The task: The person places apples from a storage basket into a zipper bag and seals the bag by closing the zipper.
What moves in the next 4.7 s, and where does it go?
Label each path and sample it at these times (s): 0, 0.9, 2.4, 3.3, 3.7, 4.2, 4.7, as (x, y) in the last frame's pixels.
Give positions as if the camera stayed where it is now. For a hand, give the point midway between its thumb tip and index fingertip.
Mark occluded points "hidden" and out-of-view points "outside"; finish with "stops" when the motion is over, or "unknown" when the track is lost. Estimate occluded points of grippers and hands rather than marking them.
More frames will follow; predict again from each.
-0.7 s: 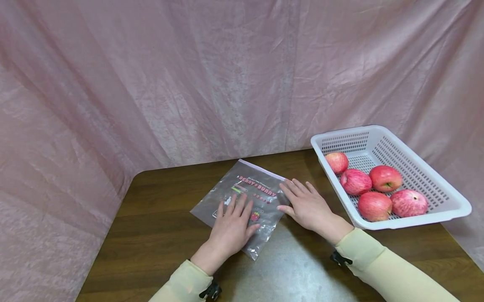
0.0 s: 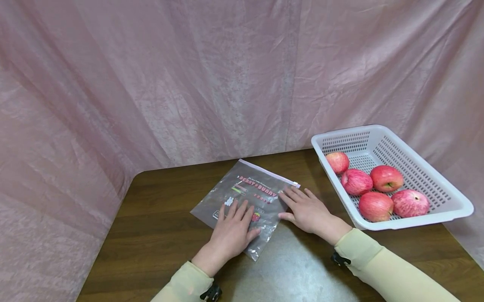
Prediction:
right hand: (277, 203) (278, 209) (278, 224) (278, 216) (275, 201) (277, 207) (279, 212)

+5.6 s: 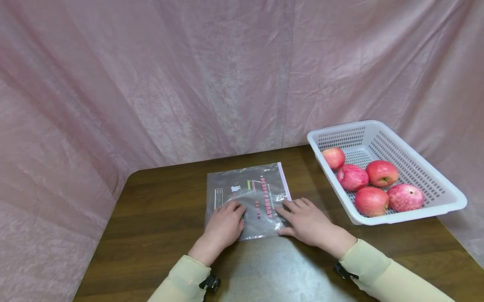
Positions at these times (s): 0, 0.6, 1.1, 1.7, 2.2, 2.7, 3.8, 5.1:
left hand: (242, 213) (239, 212) (239, 213) (235, 214) (251, 205) (271, 199) (279, 201) (276, 201)

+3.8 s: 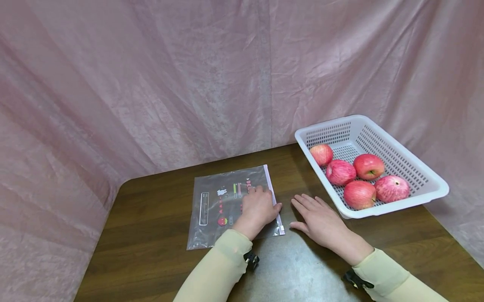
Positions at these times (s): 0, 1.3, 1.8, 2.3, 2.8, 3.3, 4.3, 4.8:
left hand: (271, 200) (268, 201) (262, 202) (262, 202) (262, 203) (260, 200) (248, 194) (251, 193)
right hand: (289, 212) (288, 212) (281, 203) (272, 192) (267, 190) (266, 190) (257, 192) (258, 192)

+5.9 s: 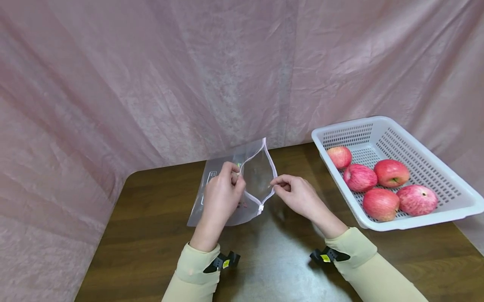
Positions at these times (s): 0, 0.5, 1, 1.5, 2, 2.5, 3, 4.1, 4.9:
left hand: (236, 174) (228, 168) (234, 171) (237, 174) (235, 172) (226, 170) (228, 174) (238, 180) (241, 178)
right hand: (271, 185) (275, 185) (272, 185) (266, 187) (264, 198) (269, 197) (271, 191) (270, 187) (271, 185)

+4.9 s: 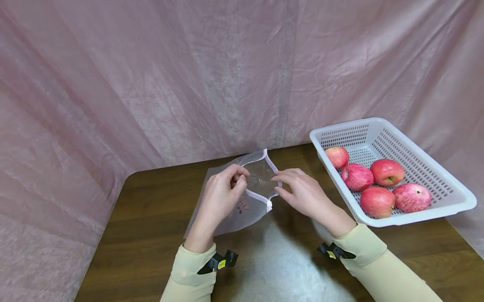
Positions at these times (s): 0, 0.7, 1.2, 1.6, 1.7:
right hand: (272, 184) (268, 183) (283, 179) (300, 177) (304, 176)

